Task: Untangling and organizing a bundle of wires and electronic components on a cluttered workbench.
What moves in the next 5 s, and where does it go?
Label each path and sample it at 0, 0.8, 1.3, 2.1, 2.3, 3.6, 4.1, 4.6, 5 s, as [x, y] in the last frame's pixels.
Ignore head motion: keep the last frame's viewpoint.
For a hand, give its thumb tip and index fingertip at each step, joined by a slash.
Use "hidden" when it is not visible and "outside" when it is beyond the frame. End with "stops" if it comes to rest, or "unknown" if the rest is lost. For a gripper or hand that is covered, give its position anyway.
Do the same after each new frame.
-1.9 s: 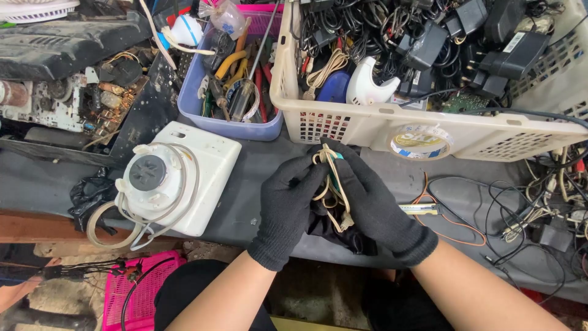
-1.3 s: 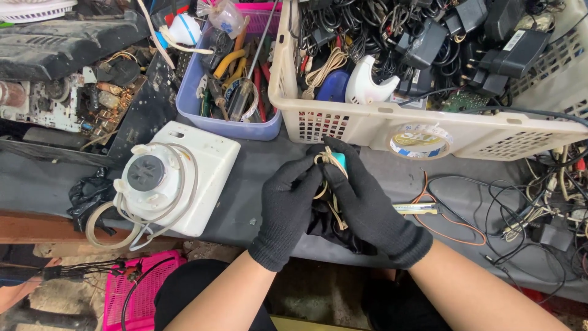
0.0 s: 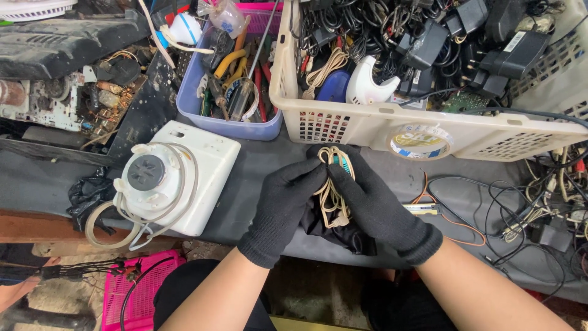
teal device with coiled beige power cord: [335, 182] [340, 211] [344, 206] [345, 202] [341, 203] [324, 179] [321, 175] [326, 170] [320, 169]
left hand: [325, 171]/[324, 161] [338, 210]/[344, 170] [343, 197]/[346, 164] [333, 191]/[342, 175] [335, 184]/[341, 171] [336, 162]/[312, 141] [330, 170]/[314, 163] [334, 174]/[328, 152] [334, 169]/[322, 151]
right hand: [321, 158]/[323, 134] [331, 195]/[316, 184] [319, 179]/[308, 152] [333, 190]/[314, 167] [325, 190]/[307, 162] [317, 187]/[321, 131] [319, 186]/[328, 135] [324, 184]/[334, 133] [321, 188]/[329, 139]

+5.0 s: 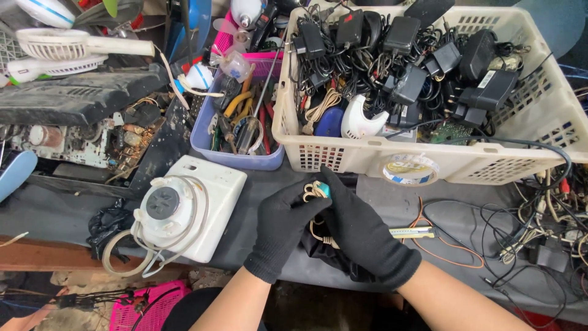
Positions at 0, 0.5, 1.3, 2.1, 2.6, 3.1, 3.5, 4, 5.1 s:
teal device with coiled beige power cord: [319, 197] [319, 198] [334, 194] [337, 186] [345, 160] [374, 147] [337, 192] [329, 194] [322, 210]
left hand: [331, 197]/[320, 180] [325, 191]/[315, 176] [334, 197]/[310, 158] [329, 182]/[322, 173] [319, 184]/[308, 178] [307, 197]/[305, 196] [318, 206]/[309, 205] [302, 193]/[282, 158] [304, 182]/[304, 180]
right hand: [321, 215]/[326, 169] [311, 207]/[318, 167] [327, 191]/[334, 161] [324, 187]/[331, 159] [338, 162]/[345, 146] [365, 148]/[373, 135] [327, 193]/[332, 161] [317, 192]/[321, 170] [311, 205]/[308, 195]

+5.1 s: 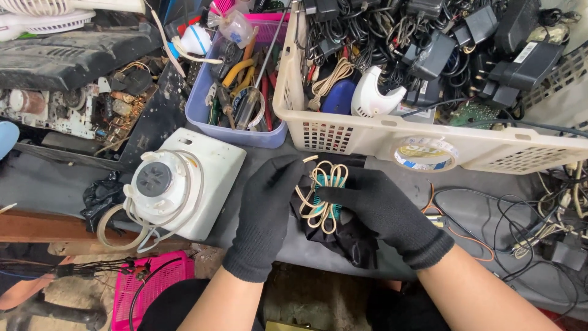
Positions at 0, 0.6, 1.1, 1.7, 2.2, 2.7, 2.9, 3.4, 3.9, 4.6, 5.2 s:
teal device with coiled beige power cord: [324, 195] [337, 178] [338, 172] [341, 171] [339, 175] [338, 189] [338, 209] [341, 182] [343, 171] [310, 195] [305, 188]
left hand: [306, 164]/[306, 160] [319, 183]/[326, 165] [340, 201]/[326, 168] [343, 205]/[327, 169] [337, 204]/[320, 164] [307, 182]/[311, 150] [304, 182]/[321, 164] [323, 189]/[325, 166] [336, 193]/[329, 161] [304, 212]/[304, 188] [300, 206]/[297, 180]
right hand: [312, 189]/[310, 177] [324, 176]/[324, 168] [330, 174]/[323, 170] [331, 175]/[321, 165] [329, 174]/[322, 176] [329, 183]/[324, 175] [331, 199]/[323, 186] [330, 174]/[338, 152] [321, 164]/[333, 139] [305, 195]/[302, 174] [305, 191]/[294, 181]

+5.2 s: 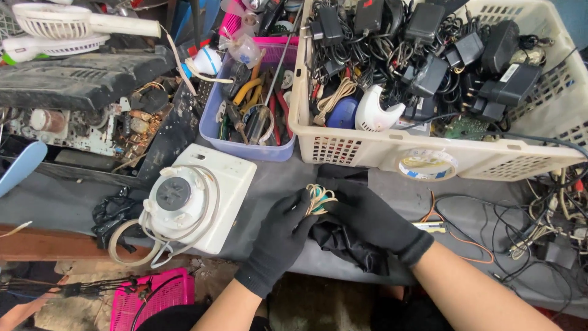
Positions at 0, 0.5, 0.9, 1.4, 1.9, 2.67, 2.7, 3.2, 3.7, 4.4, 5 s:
teal device with coiled beige power cord: [318, 200] [325, 204] [334, 215] [321, 212] [323, 208] [325, 210] [325, 210] [326, 209] [325, 201] [345, 204] [337, 193]
left hand: [312, 217]/[308, 192] [321, 217]/[323, 199] [332, 218]/[337, 206] [326, 218]/[326, 192] [329, 218]/[325, 204] [326, 221]/[321, 191] [325, 221]/[319, 192] [326, 222]/[316, 197] [320, 215]/[315, 180] [364, 222]/[357, 183] [349, 198]/[336, 183]
right hand: [320, 202]/[309, 193] [328, 210]/[326, 196] [318, 224]/[308, 188] [319, 229]/[313, 196] [328, 223]/[323, 202] [322, 231]/[317, 196] [322, 230]/[318, 195] [332, 216]/[320, 196] [329, 206]/[322, 186] [369, 195]/[355, 192] [360, 192]/[353, 184]

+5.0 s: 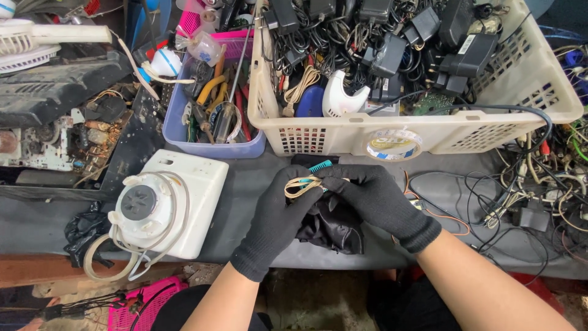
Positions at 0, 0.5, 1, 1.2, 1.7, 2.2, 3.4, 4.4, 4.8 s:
teal device with coiled beige power cord: [307, 182] [329, 181] [348, 174] [329, 167] [322, 164] [316, 163] [312, 169] [319, 172] [316, 174]
roll of clear tape: [393, 144] [393, 144] [393, 144] [393, 144] [393, 157] [396, 162] [321, 194] [331, 205] [321, 200]
left hand: [319, 186]/[307, 172] [340, 187]/[332, 169] [343, 183]/[335, 167] [324, 175]/[314, 160] [317, 167]/[307, 158] [311, 168]/[302, 159] [308, 180]/[305, 163] [315, 187]/[313, 169] [308, 177]/[306, 175]
right hand: [327, 179]/[321, 171] [339, 171]/[330, 166] [396, 171]/[392, 150] [431, 140]/[431, 127] [411, 137]/[396, 149] [412, 137]/[401, 144] [313, 173]/[314, 188] [323, 178]/[327, 191] [314, 182]/[318, 192]

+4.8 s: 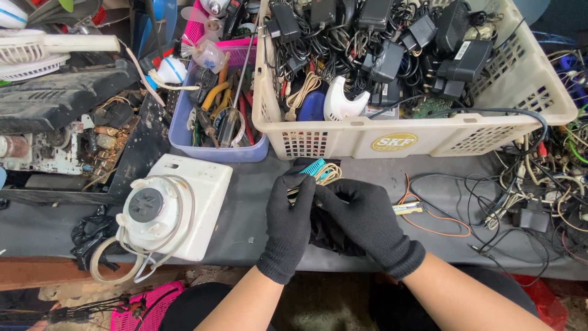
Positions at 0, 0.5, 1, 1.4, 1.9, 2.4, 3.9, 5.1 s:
teal device with coiled beige power cord: [317, 176] [307, 174] [299, 173] [311, 181] [335, 207] [335, 212] [300, 212] [280, 183]
roll of clear tape: [322, 202] [309, 196] [308, 193] [313, 186] [319, 178] [333, 175] [294, 181] [296, 233]
left hand: [309, 179]/[307, 178] [296, 171]/[292, 171] [284, 165]/[282, 166] [299, 169]/[295, 168] [327, 195]/[322, 187] [331, 201]/[323, 190] [294, 196]/[288, 196] [261, 183]/[262, 181]
right hand: [315, 183]/[319, 194] [311, 188]/[316, 210] [310, 195]/[307, 186] [319, 190]/[324, 199] [342, 175]/[321, 171] [328, 180]/[323, 196] [293, 187]/[296, 212] [296, 245]/[296, 242]

